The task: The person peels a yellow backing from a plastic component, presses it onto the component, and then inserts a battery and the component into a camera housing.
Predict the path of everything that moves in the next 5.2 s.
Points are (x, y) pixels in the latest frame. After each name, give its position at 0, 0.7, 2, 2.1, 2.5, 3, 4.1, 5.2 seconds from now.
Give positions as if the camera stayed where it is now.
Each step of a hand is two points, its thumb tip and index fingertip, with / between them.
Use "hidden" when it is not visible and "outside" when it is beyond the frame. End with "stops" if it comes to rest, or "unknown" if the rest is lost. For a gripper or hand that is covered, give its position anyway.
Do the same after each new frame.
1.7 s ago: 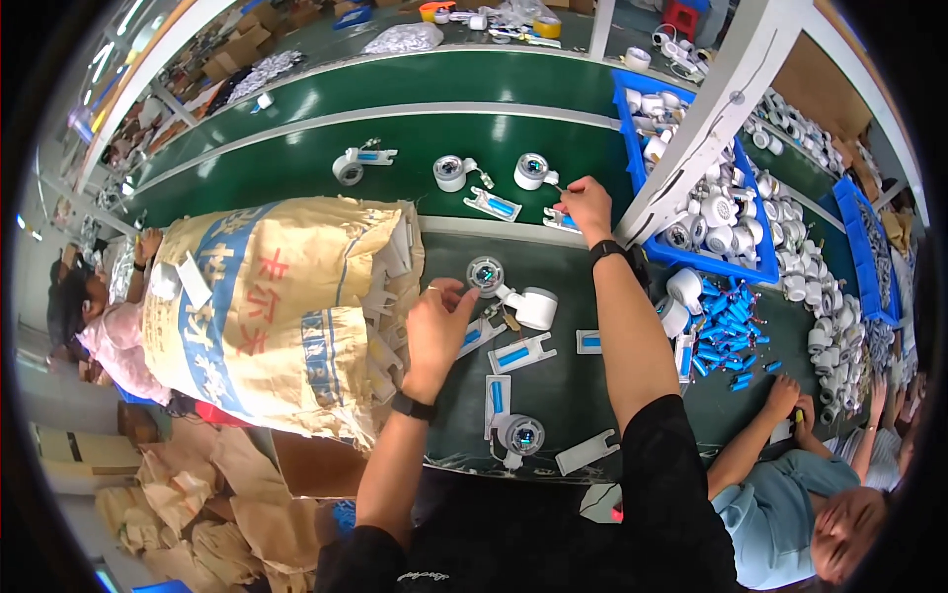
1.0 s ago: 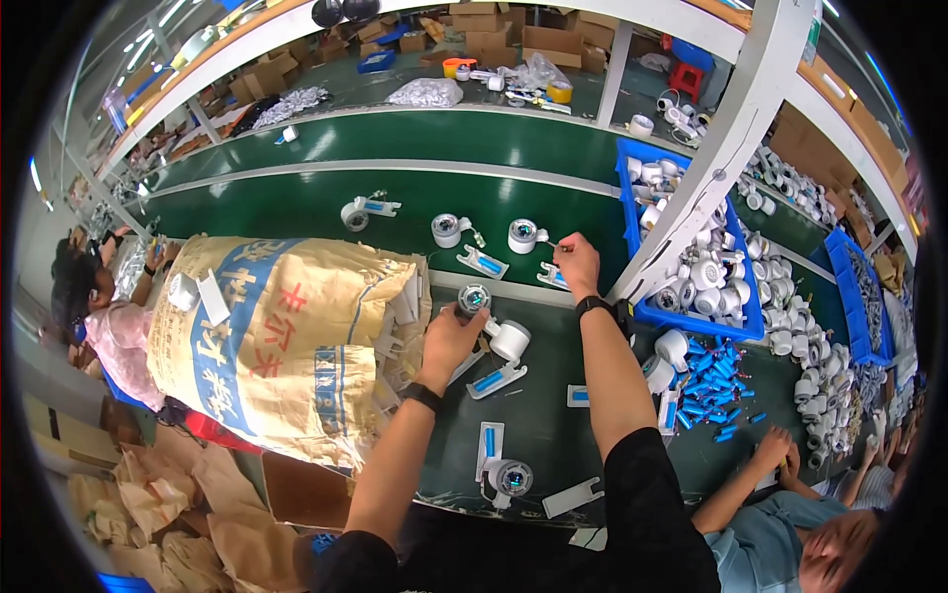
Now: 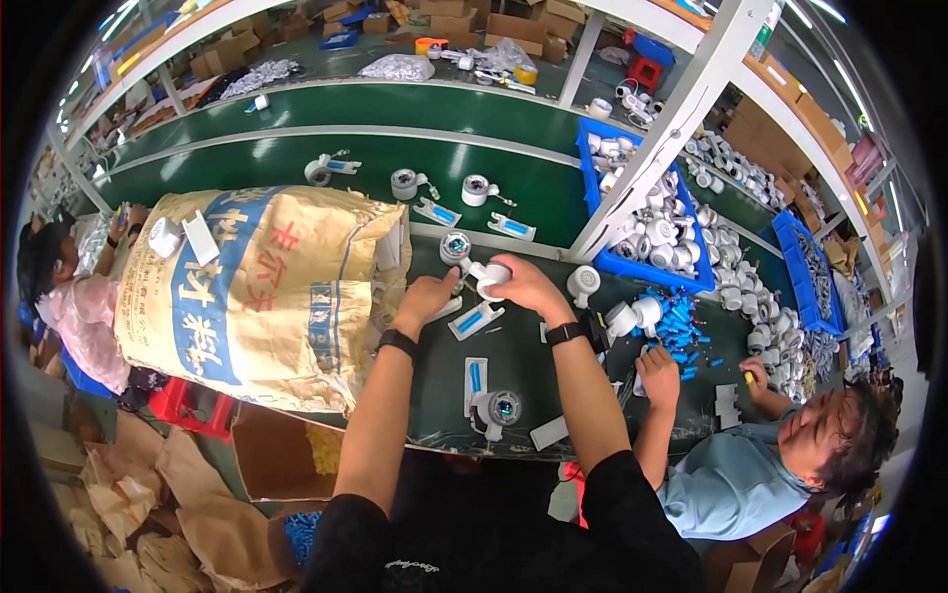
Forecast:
white round housing with wired battery holder: (455, 248) (468, 279) (481, 327) (476, 328) (481, 326) (480, 299) hidden (492, 281)
white round housing with wired battery holder: (493, 277) (524, 293) (596, 305) (600, 309) (620, 353) (598, 305) (579, 302) (528, 335)
left hand: (454, 268)/(445, 294) (445, 262)/(461, 281) (480, 289)/(472, 291) (463, 276)/(454, 272) (468, 295)/(462, 304) (442, 260)/(441, 252) (456, 288)/(458, 299) (453, 307)/(446, 303)
right hand: (487, 294)/(492, 263) (496, 271)/(494, 251) (534, 274)/(532, 267) (533, 277)/(529, 269) (539, 319)/(538, 294) (528, 276)/(537, 257) (511, 297)/(532, 276) (526, 327)/(526, 321)

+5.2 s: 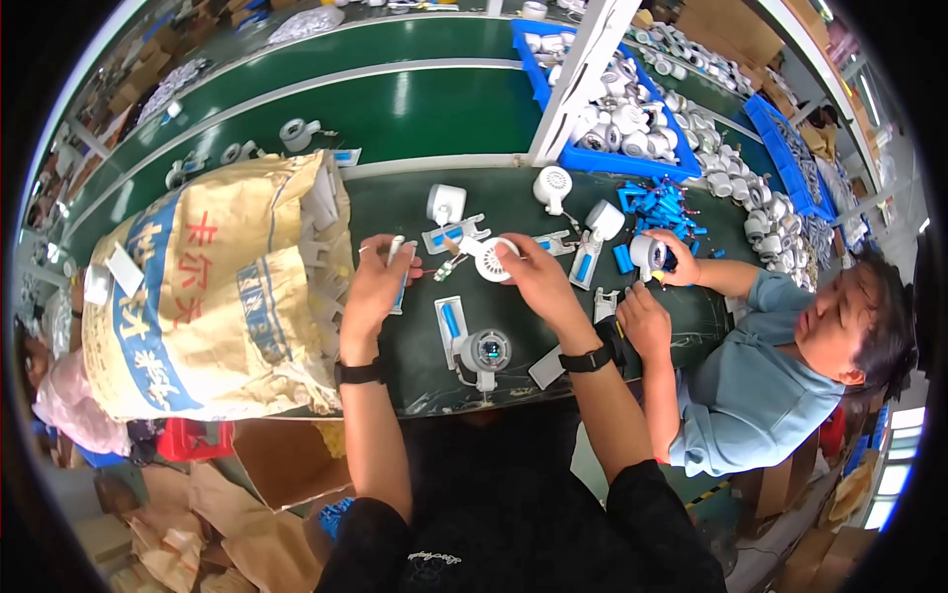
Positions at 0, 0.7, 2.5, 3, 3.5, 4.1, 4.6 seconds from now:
white round housing with wired battery holder: (446, 203) (446, 203) (496, 198) (484, 257) (458, 267) (461, 247) (471, 242)
white round housing with wired battery holder: (496, 258) (483, 241) (414, 172) (411, 165) stops
left hand: (409, 246)/(402, 244) (438, 264)/(462, 266) (409, 188)/(420, 151) (460, 233)/(498, 233) (454, 214)/(474, 234) (466, 191)/(485, 207) (480, 186)/(495, 200)
right hand: (498, 249)/(497, 242) (489, 221)/(469, 222) (512, 192)/(516, 183) (516, 240)/(518, 226) (511, 240)/(516, 229) (516, 218)/(520, 208) (526, 212)/(528, 202)

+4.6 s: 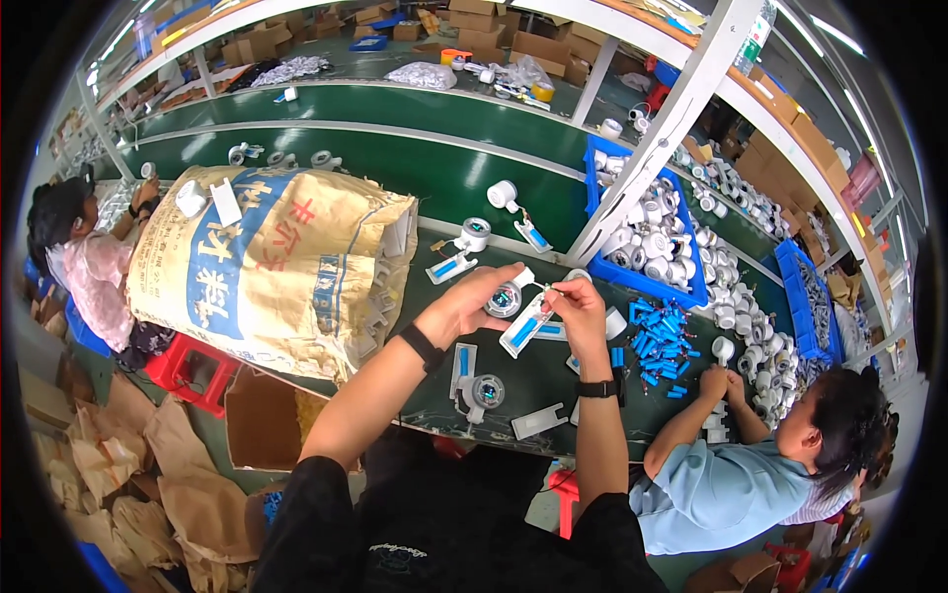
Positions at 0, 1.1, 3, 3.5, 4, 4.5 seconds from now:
white round housing with wired battery holder: (502, 299) (506, 185) (494, 181) stops
left hand: (521, 264)/(529, 278) (515, 171)/(516, 182) (231, 35)/(251, 3) (519, 164)/(512, 161) (449, 216)/(450, 215) (435, 215)/(430, 208)
right hand: (549, 295)/(553, 288) (536, 187)/(541, 185) (657, 97)/(616, 55) (646, 313)/(640, 304) (549, 195)/(548, 190) (454, 217)/(461, 205)

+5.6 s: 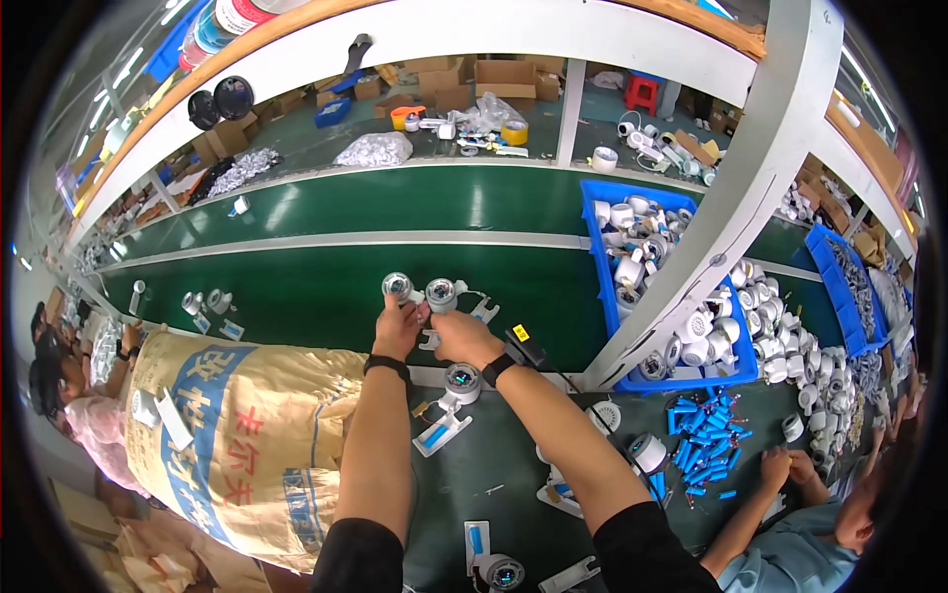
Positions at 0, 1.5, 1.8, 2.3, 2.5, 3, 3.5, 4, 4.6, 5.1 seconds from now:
white round housing with wired battery holder: (440, 294) (306, 330) stops
white round housing with wired battery holder: (462, 382) (440, 418) (436, 443) (429, 484) (438, 491) (463, 488) (473, 501) (477, 503) (464, 468) (463, 320)
white round housing with wired battery holder: (396, 288) (287, 317) stops
left hand: (389, 290)/(407, 296) (433, 419)/(474, 413) (446, 458)/(462, 447) (441, 492)/(458, 479) (451, 499)/(458, 479) (480, 493)/(476, 469) (492, 507)/(481, 464) (495, 506)/(482, 458) (482, 468)/(477, 425) (477, 329)/(475, 307)
right hand: (440, 354)/(439, 333) (493, 507)/(521, 469) (492, 507)/(497, 488) (497, 532)/(500, 515) (499, 535)/(504, 525) (498, 535)/(504, 527) (499, 542)/(511, 530) (505, 540)/(513, 528) (494, 509)/(503, 495) (487, 379)/(495, 358)

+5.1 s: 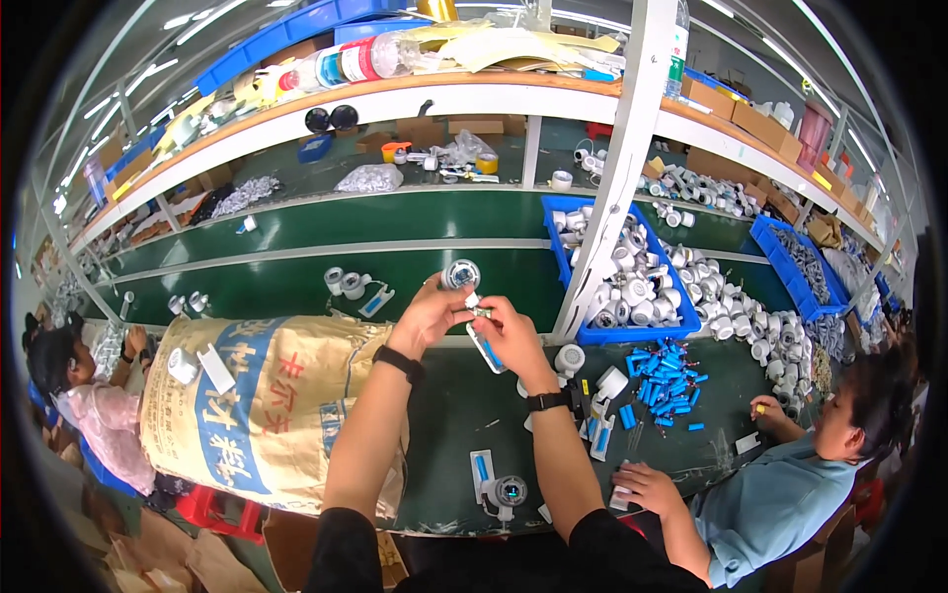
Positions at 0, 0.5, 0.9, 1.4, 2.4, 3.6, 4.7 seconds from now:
white round housing with wired battery holder: (461, 276) (444, 260) (403, 275) (361, 278) stops
white round housing with wired battery holder: (535, 383) (535, 383) (535, 383) (519, 368) (480, 358) (487, 373) (488, 373)
left hand: (469, 286)/(465, 276) (448, 268)/(448, 267) (412, 273)/(398, 285) (513, 357)/(519, 362) (474, 355)/(481, 353) (472, 372)/(477, 351) (471, 368)/(475, 348)
right hand: (478, 323)/(483, 307) (477, 285)/(488, 267) (552, 375)/(551, 354) (517, 390)/(534, 355) (511, 405)/(509, 392) (508, 421)/(512, 414) (508, 419)/(511, 410)

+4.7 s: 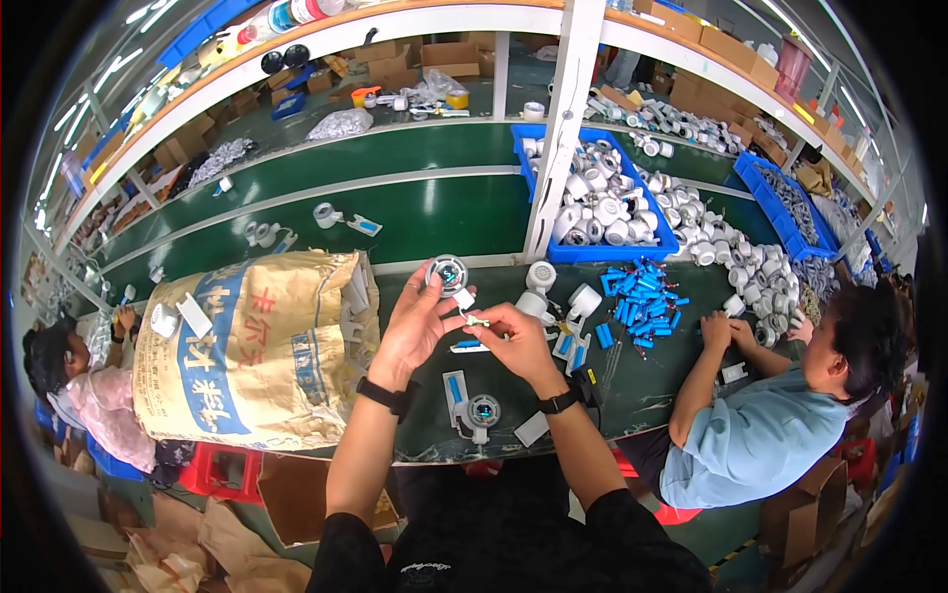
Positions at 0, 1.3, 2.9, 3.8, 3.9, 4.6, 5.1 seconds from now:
white round housing with wired battery holder: (446, 276) (409, 199) (380, 202) stops
white round housing with wired battery holder: (532, 305) (532, 305) (435, 283) (441, 283) (442, 283) (451, 280) (451, 282)
left hand: (433, 276)/(440, 261) (409, 195)/(404, 208) (409, 271)/(440, 261) (420, 273)/(440, 275) (420, 272)/(441, 275) (427, 270)/(445, 261) (427, 269)/(447, 263)
right hand: (476, 331)/(479, 322) (526, 249)/(528, 236) (461, 339)/(475, 315) (488, 327)/(483, 318) (488, 327)/(483, 318) (479, 335)/(480, 323) (476, 333)/(478, 323)

